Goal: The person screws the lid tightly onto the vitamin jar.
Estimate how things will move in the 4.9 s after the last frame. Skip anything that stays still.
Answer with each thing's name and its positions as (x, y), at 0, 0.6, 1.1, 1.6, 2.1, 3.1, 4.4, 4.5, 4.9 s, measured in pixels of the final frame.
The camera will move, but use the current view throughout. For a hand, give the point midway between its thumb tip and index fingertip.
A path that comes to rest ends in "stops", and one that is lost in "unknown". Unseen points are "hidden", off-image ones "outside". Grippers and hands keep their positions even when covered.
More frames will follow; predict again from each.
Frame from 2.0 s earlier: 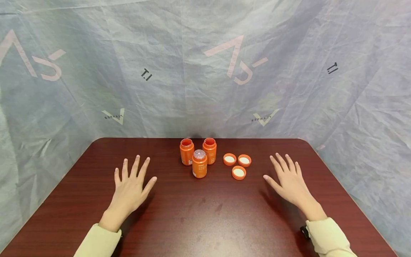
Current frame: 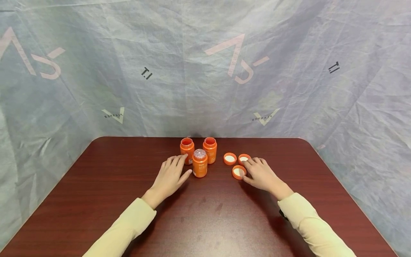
orange vitamin jar with foil seal: (200, 164) (200, 164) (200, 164) (200, 164) (200, 164) (201, 168) (205, 175) stops
orange jar lid: (239, 172) (239, 172) (238, 172) (239, 172) (239, 171) (239, 166) (232, 164) (232, 164) (228, 164)
left hand: (189, 163) (195, 161) (196, 160) (197, 160) (197, 161) (198, 165) (203, 171) stops
right hand: (243, 169) (240, 173) (239, 173) (239, 174) (240, 172) (239, 166) (233, 164) (232, 165) (227, 164)

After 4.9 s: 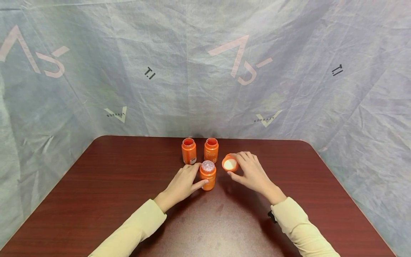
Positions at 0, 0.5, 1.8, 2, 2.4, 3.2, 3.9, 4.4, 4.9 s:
orange jar lid: (230, 165) (225, 163) (222, 162) (221, 162) (219, 162) (215, 162) (211, 163) (209, 164) (208, 165)
right hand: (229, 165) (225, 164) (222, 163) (221, 163) (219, 163) (216, 163) (211, 166) stops

